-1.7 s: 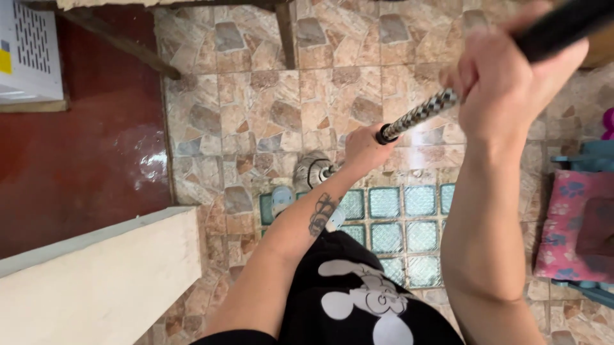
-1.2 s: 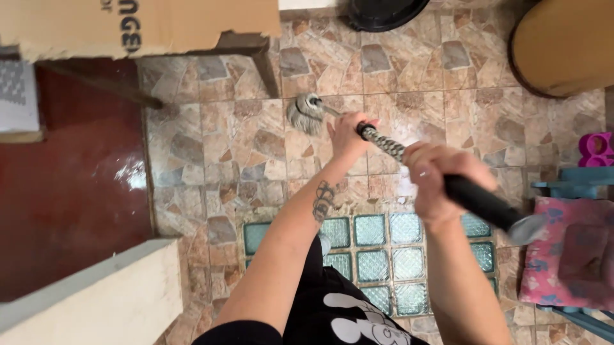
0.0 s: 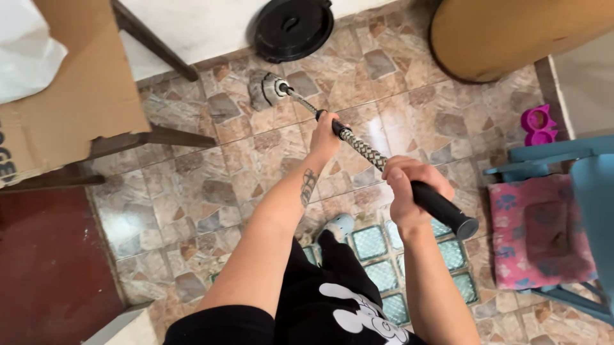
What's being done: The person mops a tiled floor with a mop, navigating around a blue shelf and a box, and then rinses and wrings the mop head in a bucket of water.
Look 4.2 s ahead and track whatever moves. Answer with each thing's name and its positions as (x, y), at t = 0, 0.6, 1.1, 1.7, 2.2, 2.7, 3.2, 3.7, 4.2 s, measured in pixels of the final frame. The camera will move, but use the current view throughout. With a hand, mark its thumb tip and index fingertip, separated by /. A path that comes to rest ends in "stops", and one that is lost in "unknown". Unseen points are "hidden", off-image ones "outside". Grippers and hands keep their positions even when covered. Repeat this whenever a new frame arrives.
string mop with patterned handle: (339, 128) (445, 75) outside outside outside outside outside outside outside
left hand: (346, 125)/(336, 118) (430, 85)/(423, 79) (492, 30)/(489, 20) (569, 79)/(574, 72) outside outside outside outside outside
right hand: (398, 165)/(400, 177) (548, 90)/(546, 101) outside outside outside outside outside outside outside

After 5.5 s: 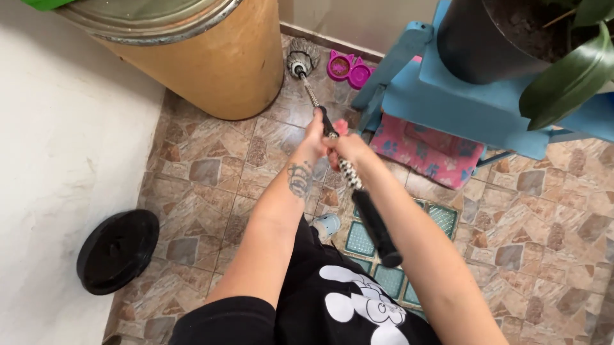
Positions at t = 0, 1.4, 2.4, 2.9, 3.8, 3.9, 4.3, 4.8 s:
string mop with patterned handle: (331, 134) (334, 99) (359, 121) (346, 92) (356, 96) (358, 97) (349, 55) (406, 117)
left hand: (317, 115)/(328, 122) (336, 81)/(337, 91) (363, 91)/(357, 100) (350, 78)/(347, 85) (355, 76)/(352, 97) (356, 76)/(353, 93) (355, 79)/(347, 68) (399, 128)/(398, 120)
right hand: (326, 140)/(330, 148) (331, 109)/(333, 105) (361, 155)/(360, 135) (346, 105)/(349, 93) (368, 101)/(364, 86) (372, 93)/(366, 82) (428, 18)/(417, 10) (478, 105)/(467, 130)

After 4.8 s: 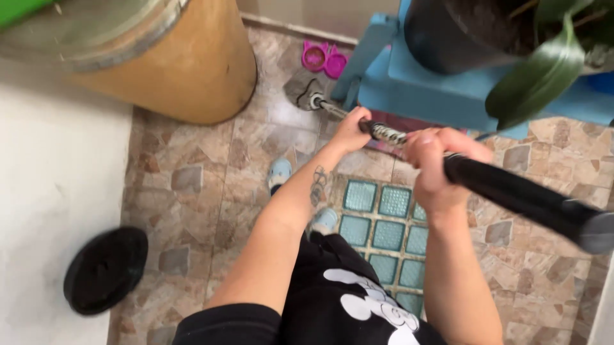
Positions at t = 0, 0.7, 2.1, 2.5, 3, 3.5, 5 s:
string mop with patterned handle: (367, 127) (352, 177) (414, 294) (300, 289) (193, 275) (308, 318) outside
left hand: (369, 128)/(367, 120) (354, 174)/(350, 169) (409, 269)/(407, 269) (306, 258)/(301, 260) (204, 252)/(202, 248) (309, 272)/(306, 267) (238, 341)/(236, 333)
right hand: (427, 133)/(419, 159) (473, 196)/(463, 216) outside outside (225, 327)/(230, 325) outside outside

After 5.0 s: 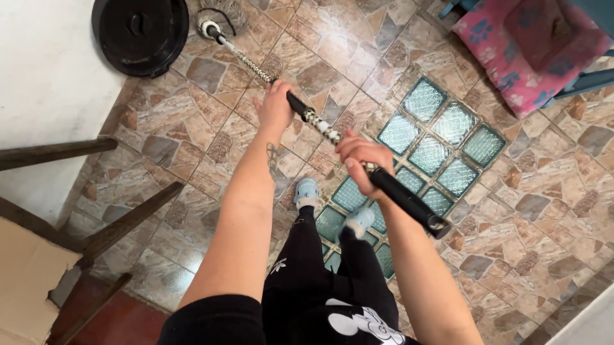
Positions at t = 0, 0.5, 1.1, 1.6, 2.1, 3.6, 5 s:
string mop with patterned handle: (297, 104) (400, 193) (496, 317) (361, 273) (279, 252) outside outside
left hand: (291, 104)/(293, 93) (388, 171)/(386, 164) (475, 280)/(467, 276) (354, 239)/(352, 236) (284, 219)/(283, 216) outside (489, 284)/(489, 276)
right hand: (349, 159)/(349, 167) (510, 290)/(493, 293) outside outside (320, 340)/(324, 339) outside outside

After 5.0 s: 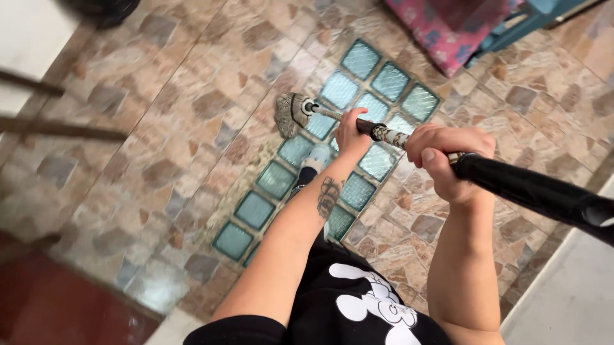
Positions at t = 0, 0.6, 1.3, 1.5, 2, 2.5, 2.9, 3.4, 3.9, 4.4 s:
string mop with patterned handle: (366, 127) (445, 1) (598, 18) outside outside (506, 45) (443, 47) (522, 164) (536, 255) (443, 260)
left hand: (369, 124)/(366, 113) (428, 33)/(427, 21) (537, 60)/(544, 51) (567, 88)/(574, 80) (580, 121)/(578, 119) (461, 75)/(466, 72) (408, 76)/(411, 69) (478, 171)/(487, 159) (502, 253)/(502, 247) (422, 248)/(422, 249)
right hand: (424, 147)/(424, 161) outside outside outside outside outside (607, 15)/(591, 28) outside outside outside

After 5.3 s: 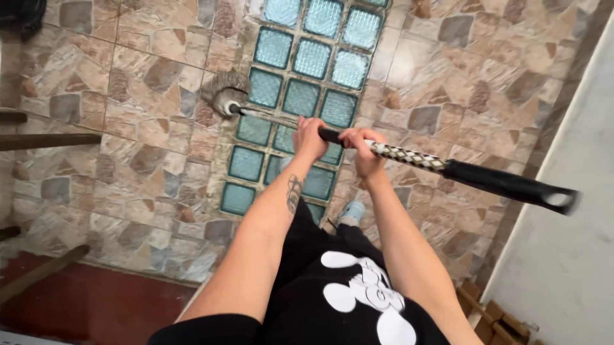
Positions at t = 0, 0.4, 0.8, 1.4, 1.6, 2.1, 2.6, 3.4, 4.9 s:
string mop with patterned handle: (331, 136) (452, 183) (496, 221) (391, 245) (339, 247) (297, 266) (390, 329) outside outside
left hand: (325, 133)/(324, 127) (436, 172)/(437, 166) (483, 217)/(480, 215) (375, 233)/(375, 231) (327, 234)/(329, 234) (297, 250)/(293, 248) (396, 301)/(389, 299) (315, 339)/(316, 342) outside
right hand: (353, 135)/(353, 146) (500, 193)/(488, 204) (549, 218)/(532, 227) (425, 254)/(418, 259) (360, 261)/(356, 265) (307, 287)/(307, 289) outside outside outside

